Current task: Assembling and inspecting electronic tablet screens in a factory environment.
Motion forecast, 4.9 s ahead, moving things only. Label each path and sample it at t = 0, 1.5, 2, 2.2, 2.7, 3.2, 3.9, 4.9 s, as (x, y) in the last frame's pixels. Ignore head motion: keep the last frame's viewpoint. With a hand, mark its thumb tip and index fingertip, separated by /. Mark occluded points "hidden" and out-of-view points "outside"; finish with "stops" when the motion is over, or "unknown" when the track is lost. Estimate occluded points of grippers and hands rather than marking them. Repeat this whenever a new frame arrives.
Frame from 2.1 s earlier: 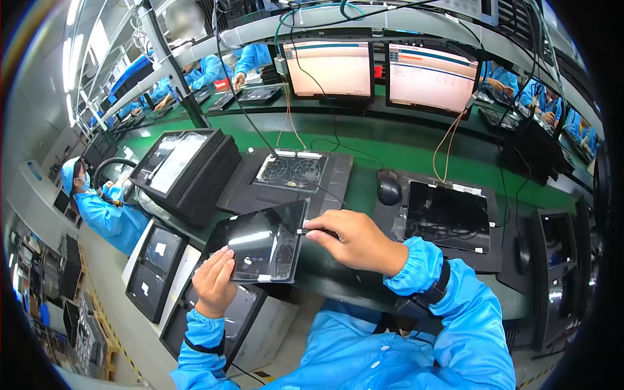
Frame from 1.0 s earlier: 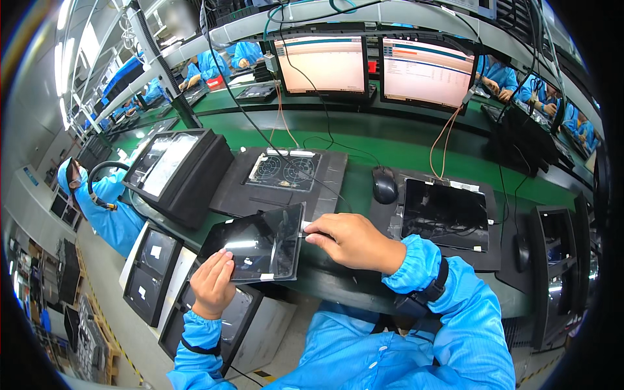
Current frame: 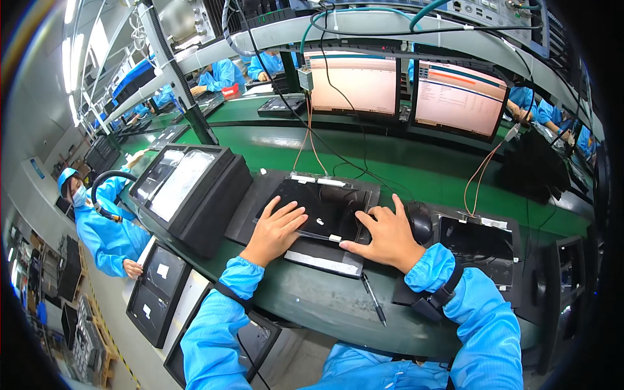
black tablet with protective film: (476, 250) (476, 250) (489, 253) (466, 261) (200, 361) hidden hidden hidden
left hand: (296, 227)/(303, 217) (453, 312)/(456, 279) (466, 276)/(485, 255) (412, 317)/(416, 290) (184, 364)/(191, 362) (200, 339)/(186, 335) (428, 332)/(433, 328) (426, 328)/(431, 325)
right hand: (345, 246)/(360, 214) (509, 262)/(510, 250) (529, 259)/(533, 248) (545, 255)/(551, 223) (493, 294)/(498, 276) (529, 272)/(543, 259) (526, 288)/(535, 273) (573, 267)/(571, 274)

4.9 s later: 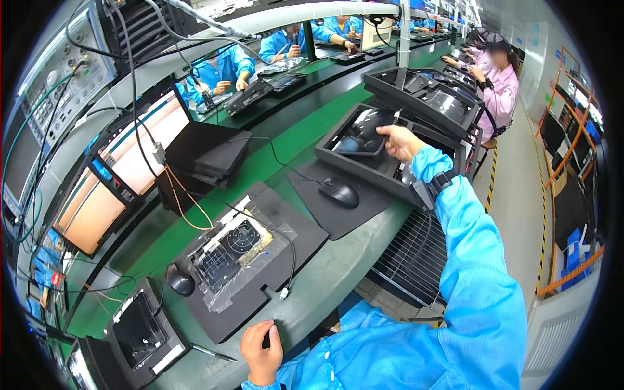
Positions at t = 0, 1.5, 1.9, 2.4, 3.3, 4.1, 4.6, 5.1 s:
black tablet with protective film: (363, 135) (271, 379) (273, 380) (273, 379) (235, 251) (231, 255) (216, 289) (216, 289)
black cable with plug: (290, 281) (277, 300) (274, 300) (276, 296) (289, 194) (289, 194) hidden hidden
black foam sheet: (207, 151) (207, 151) (207, 151) (207, 151) (207, 151) (207, 151) (157, 195) (131, 221)
left hand: (272, 328)/(271, 324) outside outside outside (235, 303)/(201, 279) (240, 297)/(210, 279) (206, 356)/(205, 356) (201, 365)/(200, 365)
right hand: (376, 128)/(380, 134) (288, 346)/(271, 349) (292, 346)/(275, 349) (298, 341)/(282, 345) (279, 218)/(275, 223) (269, 240)/(267, 224) (149, 249)/(138, 217) (151, 279)/(139, 279)

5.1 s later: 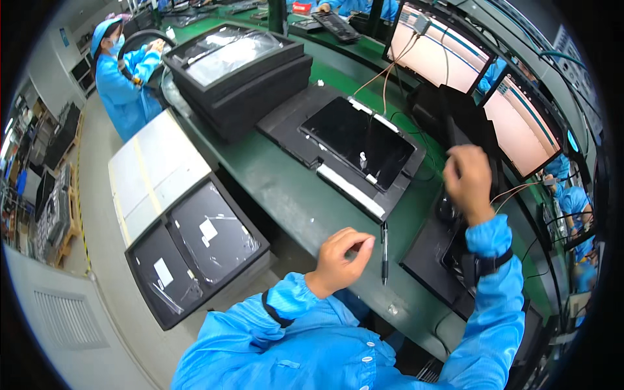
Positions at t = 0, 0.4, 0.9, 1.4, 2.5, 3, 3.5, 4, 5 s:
black tablet with protective film: (164, 275) (164, 275) (164, 275) (164, 275) (164, 275) (164, 275) (164, 275) (144, 244) hidden
black foam two-slot tray: (195, 251) (195, 251) (195, 251) (195, 251) (195, 251) (195, 251) (195, 251) (173, 223) hidden
black pen: (384, 253) (371, 273) (253, 262) (256, 251) (270, 247) (205, 298) (214, 290) (321, 275) (398, 220)
black foam sheet: (460, 122) (426, 109) stops
left hand: (368, 243)/(369, 242) (209, 280)/(192, 258) (234, 313)/(231, 290) (243, 318)/(237, 296) (247, 315)/(238, 292) (254, 310)/(247, 295) (250, 309)/(241, 292) (191, 257)/(183, 234) (356, 248)/(367, 223)
right hand: (448, 173)/(449, 159) (384, 262)/(382, 257) (244, 266)/(242, 259) (259, 260)/(248, 250) (247, 256)/(249, 248) (196, 305)/(190, 299) (198, 296)/(195, 291) (299, 273)/(294, 268) (464, 388)/(468, 387)

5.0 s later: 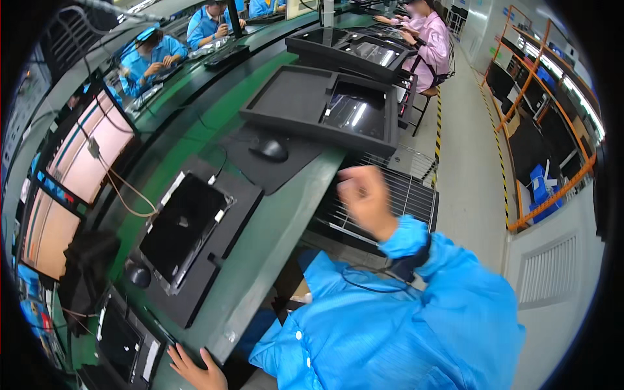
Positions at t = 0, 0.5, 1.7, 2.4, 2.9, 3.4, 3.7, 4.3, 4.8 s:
black tablet with protective film: (119, 341) (119, 341) (119, 341) (119, 341) (119, 341) (119, 341) (119, 341) (118, 342) outside
black tablet with protective film: (357, 109) (355, 118) (307, 227) (276, 201) (323, 84) (311, 85) (284, 100) (289, 105) (289, 105)
black foam two-slot tray: (322, 107) (325, 110) (264, 161) (178, 315) outside outside outside stops
black cable with plug: hidden hidden hidden hidden hidden (135, 290) (135, 290) (121, 286) (131, 299)
left hand: (199, 350)/(175, 345) (289, 307)/(281, 289) (227, 264)/(238, 248) outside/(202, 366) outside outside outside (156, 351)/(128, 346) outside
right hand: (346, 181)/(346, 174) (380, 137)/(378, 136) (364, 246)/(361, 204) (323, 169)/(325, 162) (343, 91)/(344, 80) (333, 79)/(333, 84) (279, 100)/(293, 105) (138, 307)/(134, 300) (110, 271)/(94, 249)

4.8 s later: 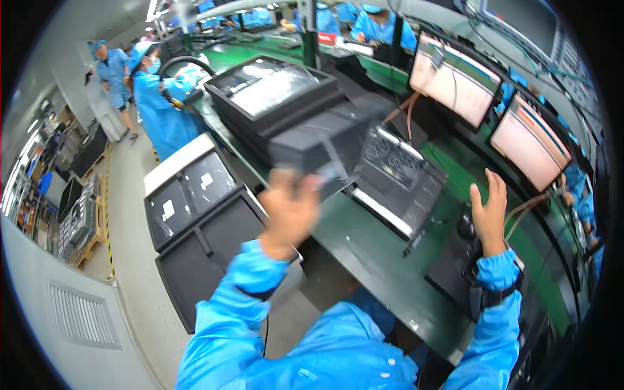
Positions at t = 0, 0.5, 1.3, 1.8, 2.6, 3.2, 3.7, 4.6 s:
black tablet with protective film: (327, 144) (238, 245) (248, 241) stops
black tablet with protective film: (543, 351) (543, 351) (543, 351) (540, 354) (523, 326) (325, 230) (345, 215) (356, 199)
black cable with plug: (435, 197) (432, 219) (432, 219) (432, 219) (432, 219) (431, 218) (401, 251) (431, 234)
left hand: (311, 180)/(306, 176) (219, 243)/(224, 237) (318, 254)/(309, 234) (390, 222)/(392, 191) (440, 252)/(458, 272) (300, 249)/(303, 229) (323, 221)/(333, 213) (354, 223)/(343, 200)
right hand: (473, 188)/(487, 171) (456, 214)/(471, 202) (456, 211)/(474, 202) (523, 369)/(536, 354) (517, 358)/(522, 352) (433, 222)/(434, 217) (392, 260)/(398, 247) (423, 259)/(433, 251)

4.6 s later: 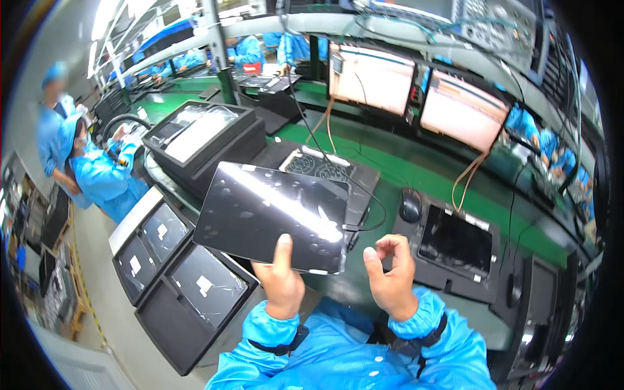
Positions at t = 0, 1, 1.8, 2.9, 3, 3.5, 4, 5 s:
black tablet with protective film: (273, 216) (417, 187) (427, 196) (462, 184) (458, 186) (417, 230) (416, 240) (430, 236)
left hand: (285, 238)/(270, 220) (406, 211)/(396, 188) (391, 183)/(396, 195) (332, 208)/(344, 195) (343, 176)/(368, 182) (378, 186)/(389, 194) (390, 212)/(380, 192) (390, 222)/(388, 218)
right hand: (363, 253)/(373, 243) (399, 246)/(395, 249) (430, 242)/(424, 247) (467, 231)/(459, 233) (466, 230)/(458, 233) (459, 241)/(445, 238) (455, 247)/(445, 253) (449, 255)/(439, 261)

